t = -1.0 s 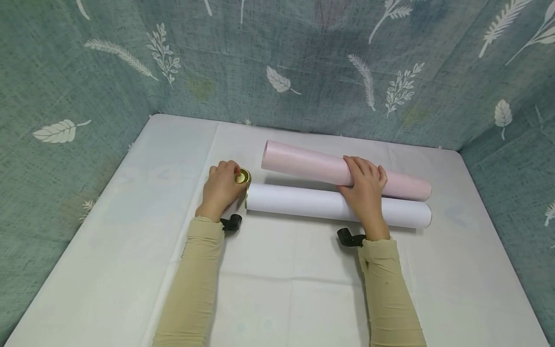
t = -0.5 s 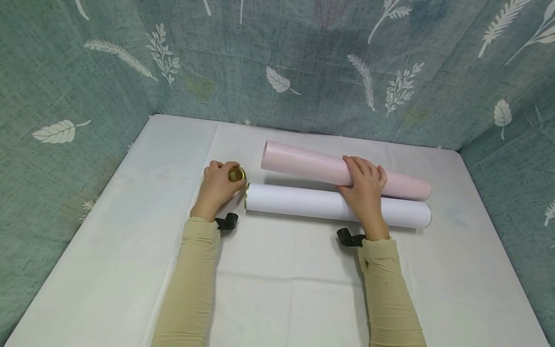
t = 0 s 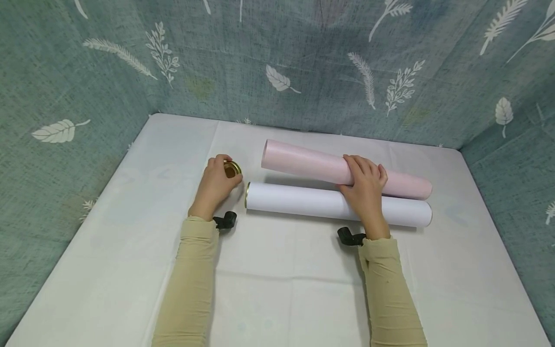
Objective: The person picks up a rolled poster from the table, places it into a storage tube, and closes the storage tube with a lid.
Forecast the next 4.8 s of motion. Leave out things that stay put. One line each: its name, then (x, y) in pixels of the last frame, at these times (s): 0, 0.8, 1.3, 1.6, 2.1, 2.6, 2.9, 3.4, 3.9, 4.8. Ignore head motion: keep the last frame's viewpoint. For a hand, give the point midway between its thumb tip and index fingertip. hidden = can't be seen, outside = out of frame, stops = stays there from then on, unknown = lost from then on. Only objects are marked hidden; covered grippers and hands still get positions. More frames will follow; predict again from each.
gold metal lid: (232, 171) (231, 171) (230, 166) (229, 164) (238, 168) (246, 162) (248, 159) (252, 159) (255, 157) (259, 155)
left hand: (226, 167) (225, 172) (224, 170) (226, 164) (227, 150) (244, 151) (245, 148) (250, 148) (258, 150) (254, 148)

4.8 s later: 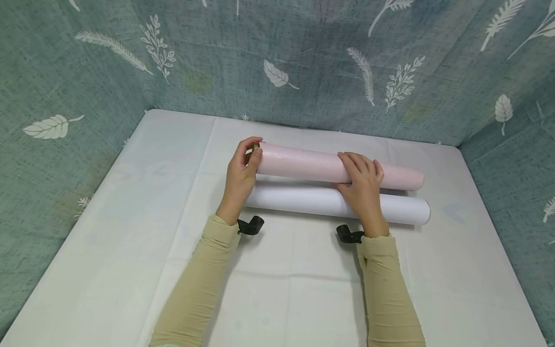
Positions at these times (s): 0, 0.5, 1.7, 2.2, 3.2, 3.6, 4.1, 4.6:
pink storage tube: (340, 168) (340, 168) (340, 168) (340, 168) (340, 168) (331, 163) (326, 160) (318, 161)
gold metal lid: (256, 152) (256, 153) (259, 156) (258, 157) (256, 157) (248, 153) (242, 151) (234, 152)
left hand: (252, 145) (249, 144) (261, 146) (263, 146) (261, 152) (253, 147) (240, 154) (230, 152)

